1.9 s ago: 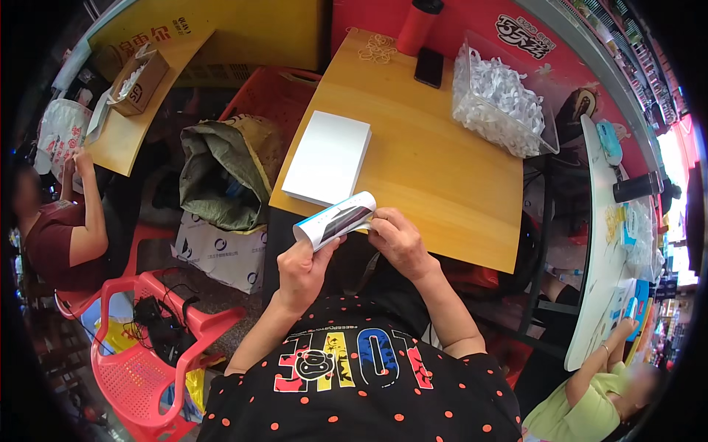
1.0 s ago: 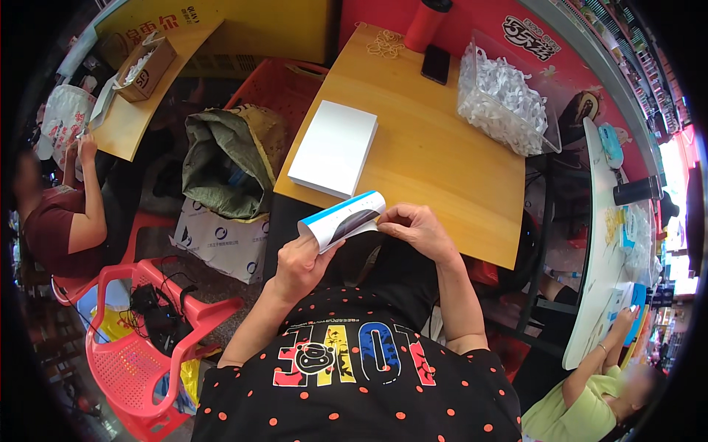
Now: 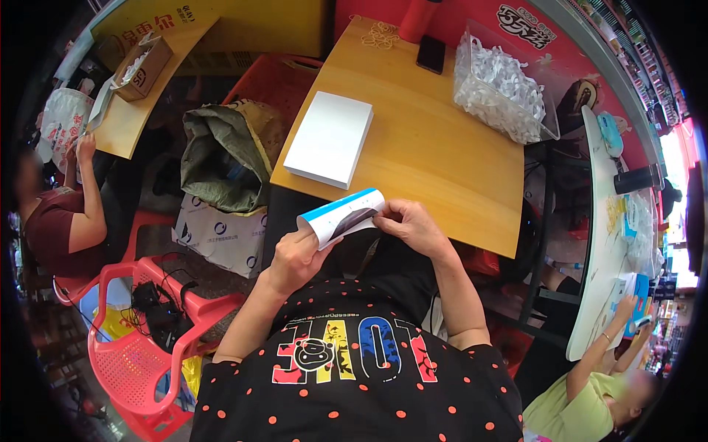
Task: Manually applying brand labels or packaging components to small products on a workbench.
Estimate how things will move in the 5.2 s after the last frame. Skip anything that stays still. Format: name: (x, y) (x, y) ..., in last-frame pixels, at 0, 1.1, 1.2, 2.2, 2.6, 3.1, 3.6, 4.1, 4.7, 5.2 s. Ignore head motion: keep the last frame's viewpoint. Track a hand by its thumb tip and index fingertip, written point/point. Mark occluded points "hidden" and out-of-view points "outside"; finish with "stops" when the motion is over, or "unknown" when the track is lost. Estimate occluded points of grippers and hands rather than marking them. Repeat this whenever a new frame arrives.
printed paper umbrella sleeve: (342, 217) (345, 219) (345, 219) (346, 217) (343, 212) (353, 211) (349, 208) (335, 192) (339, 199) (345, 200)
white adhesive backing strip: hidden hidden hidden hidden (368, 218) (344, 249) (515, 46) hidden hidden hidden
left hand: (335, 240)/(335, 227) (338, 242)/(338, 230) (338, 241)/(338, 230) (338, 240)/(339, 227) (334, 233)/(333, 221) (345, 232)/(345, 217) (332, 218)/(340, 210) (314, 196)/(325, 194) (322, 205)/(331, 201) (342, 208)/(340, 201)
right hand: (377, 219)/(377, 221) (378, 217)/(378, 221) (379, 217)/(379, 221) (380, 216)/(380, 220) (395, 215)/(394, 216) (352, 271)/(357, 268) (539, 73)/(535, 69) (380, 199)/(385, 190) (365, 202)/(368, 193) (361, 202)/(361, 196)

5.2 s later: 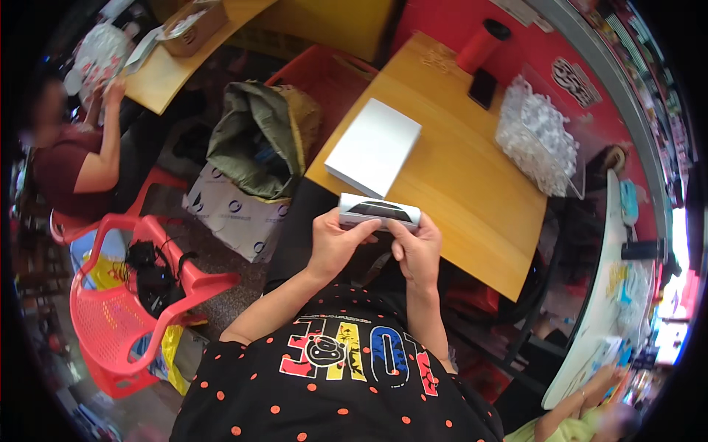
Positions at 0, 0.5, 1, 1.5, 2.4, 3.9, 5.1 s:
printed paper umbrella sleeve: (379, 213) (327, 239) (265, 173) hidden hidden hidden hidden
printed paper umbrella sleeve: (374, 146) (374, 146) (374, 146) (374, 146) (359, 240) (371, 225) (368, 231)
left hand: (375, 221)/(374, 213) (294, 244)/(299, 250) (255, 172)/(244, 170) (268, 211)/(262, 201) (343, 234)/(356, 221) (353, 241)/(359, 231) (349, 235)/(359, 230)
right hand: (394, 219)/(396, 213) (361, 241)/(356, 250) (386, 215)/(379, 207) (380, 196)/(381, 181) (408, 255)/(407, 252) (404, 228)/(406, 228) (396, 234)/(396, 229)

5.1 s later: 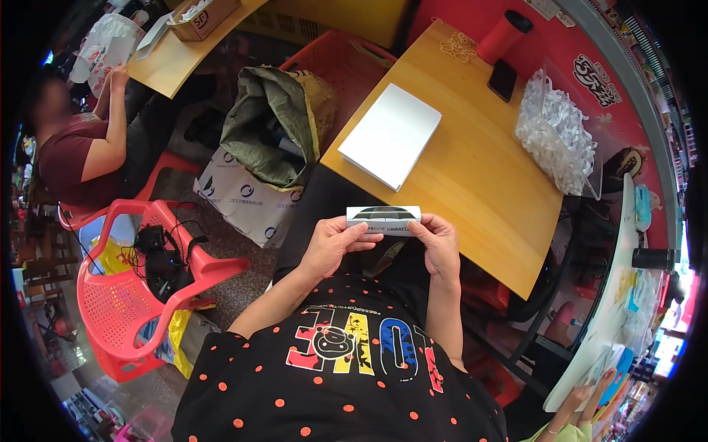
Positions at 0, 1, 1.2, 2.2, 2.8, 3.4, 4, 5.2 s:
printed paper umbrella sleeve: (383, 220) (377, 206) (384, 203) (390, 202) (391, 211) (390, 215) (395, 212) (378, 186)
left hand: (363, 224)/(374, 219) (367, 222)/(374, 210) (371, 222)/(377, 206) (384, 223)/(386, 207) (379, 232)/(382, 218) (375, 236)/(381, 222) (379, 233)/(386, 219) (359, 186)/(371, 186)
right hand: (411, 224)/(411, 219) (415, 228)/(422, 219) (423, 227)/(428, 222) (424, 223)/(431, 218) (434, 219)/(429, 217) (422, 220)/(419, 223) (439, 240)/(445, 230) (439, 201)/(446, 197)

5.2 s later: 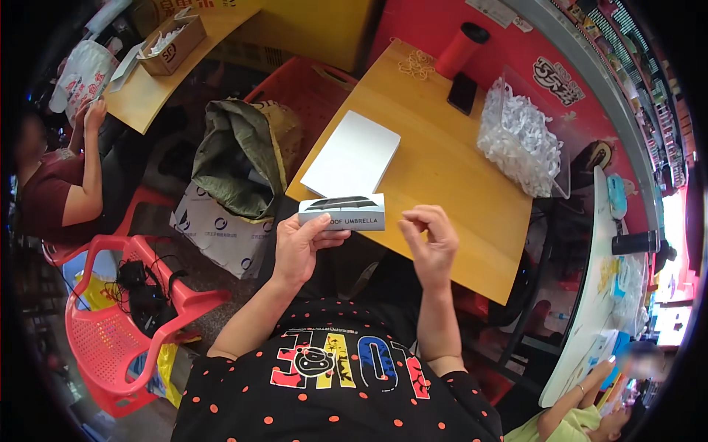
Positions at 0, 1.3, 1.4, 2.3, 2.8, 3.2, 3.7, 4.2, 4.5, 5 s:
printed paper umbrella sleeve: (342, 213) (352, 230) (345, 236) (229, 171) hidden hidden hidden hidden hidden hidden
printed paper umbrella sleeve: (352, 157) (352, 157) (352, 157) (352, 157) (352, 157) (350, 158) (321, 254) (351, 271) (373, 265) (385, 249)
left hand: (324, 216)/(335, 214) (340, 236)/(345, 231) (321, 237)/(333, 236) (229, 178)/(215, 170) (269, 245)/(268, 234) (294, 239)/(300, 231) (308, 207)/(329, 202) (320, 278)/(338, 268) (349, 279)/(363, 274) (357, 258)/(380, 254)
right hand: (402, 223)/(408, 219) (376, 235)/(368, 230) (372, 239)/(362, 240) (363, 231)/(363, 221) (360, 211)/(361, 198) (357, 208)/(359, 206) (364, 303)/(361, 292) (400, 255)/(396, 255) (407, 257)/(400, 254) (413, 253)/(407, 250)

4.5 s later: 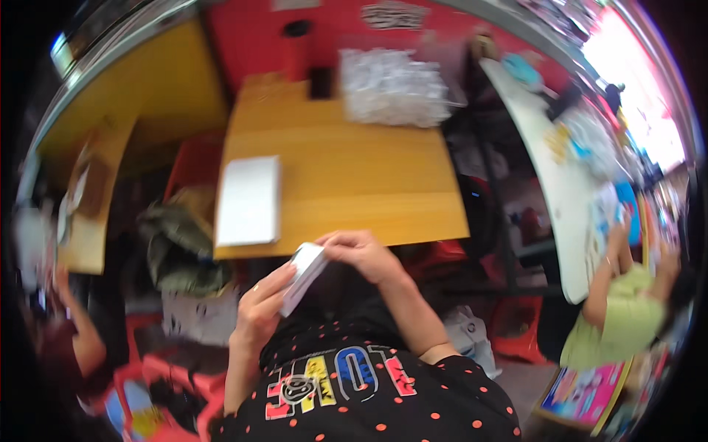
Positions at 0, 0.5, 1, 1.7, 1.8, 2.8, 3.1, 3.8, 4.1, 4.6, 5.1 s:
printed paper umbrella sleeve: (303, 276) (313, 257) (299, 267) (296, 271) (296, 271) (291, 268) (286, 269) (300, 270) stops
left hand: (286, 298)/(292, 288) (284, 278)/(297, 264) (247, 278)/(265, 286) (276, 292)/(279, 287) (275, 292)/(278, 287) (281, 295)/(281, 277) (281, 293)/(281, 281) (292, 293)/(299, 284) (288, 296)/(297, 284) (284, 294)/(292, 282) (288, 285)/(295, 276)
right hand: (327, 253)/(322, 254) (333, 246)/(328, 246) (321, 263)/(320, 262) (321, 271)/(321, 267) (321, 271)/(321, 267) (316, 276)/(317, 272) (316, 276)/(316, 273) (330, 256)/(329, 251) (326, 257)/(326, 252) (327, 261)/(328, 259) (327, 260)/(328, 258)

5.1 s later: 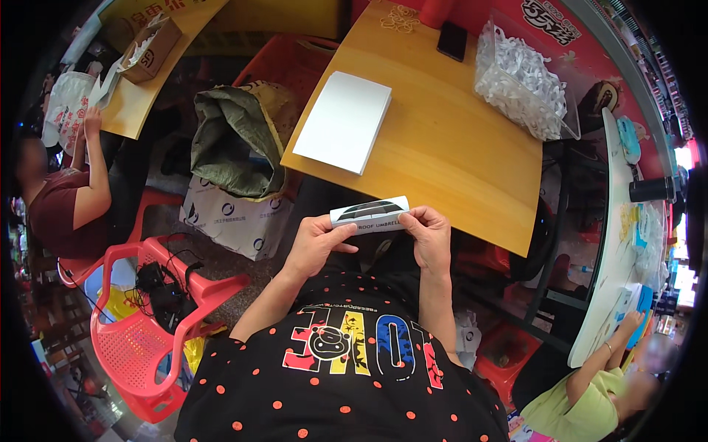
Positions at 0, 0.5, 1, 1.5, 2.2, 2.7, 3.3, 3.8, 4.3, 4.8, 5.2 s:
printed paper umbrella sleeve: (370, 217) (363, 211) (363, 211) (366, 213) (355, 200) (369, 198) (378, 200) stops
left hand: (353, 225)/(361, 219) (346, 218)/(355, 212) (344, 214)/(353, 207) (350, 215)/(358, 208) (343, 217)/(343, 203) (356, 214)/(356, 202) (364, 218)/(365, 205) (366, 218)/(367, 206) (364, 217)/(364, 206) (364, 218)/(361, 209) (366, 220)/(364, 213)
right hand: (403, 217)/(404, 215) (397, 214)/(397, 214) (394, 211)/(388, 207) (396, 212)/(393, 207) (394, 218)/(401, 202) (399, 222)/(405, 221) (404, 223)/(411, 221) (397, 221)/(403, 217) stops

